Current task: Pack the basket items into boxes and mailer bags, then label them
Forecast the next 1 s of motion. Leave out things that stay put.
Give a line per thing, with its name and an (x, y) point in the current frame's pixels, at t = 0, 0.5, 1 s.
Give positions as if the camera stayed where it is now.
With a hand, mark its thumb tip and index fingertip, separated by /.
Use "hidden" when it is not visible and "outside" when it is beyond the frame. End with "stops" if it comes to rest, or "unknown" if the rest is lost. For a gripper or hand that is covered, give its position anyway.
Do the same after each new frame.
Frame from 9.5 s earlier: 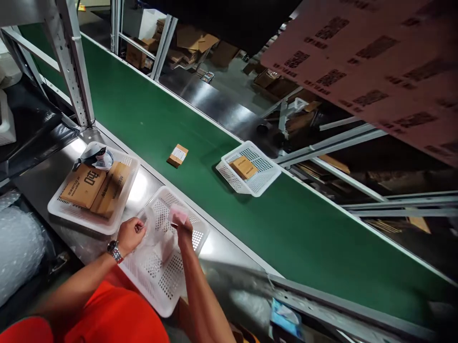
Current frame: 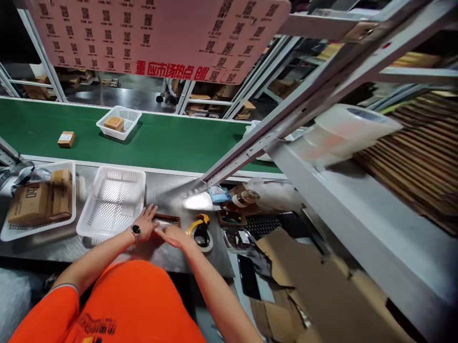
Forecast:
clear bubble wrap pouch: (159, 229) (167, 228) (165, 236)
small brown cardboard box: (165, 227) (162, 227) (169, 236)
left hand: (151, 234)/(158, 226) (162, 241)/(164, 237) (165, 237)/(163, 220)
right hand: (156, 230)/(162, 240) (173, 222)/(176, 225) (169, 233)/(173, 237)

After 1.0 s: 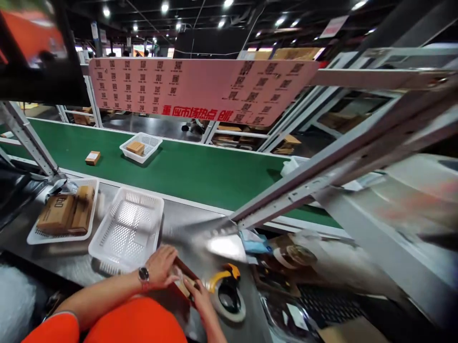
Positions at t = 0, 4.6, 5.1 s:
small brown cardboard box: (183, 280) (196, 300) (193, 295)
yellow tape dispenser: (228, 291) hidden (235, 301)
left hand: (178, 280)/(178, 259) (189, 270)/(185, 280) unknown

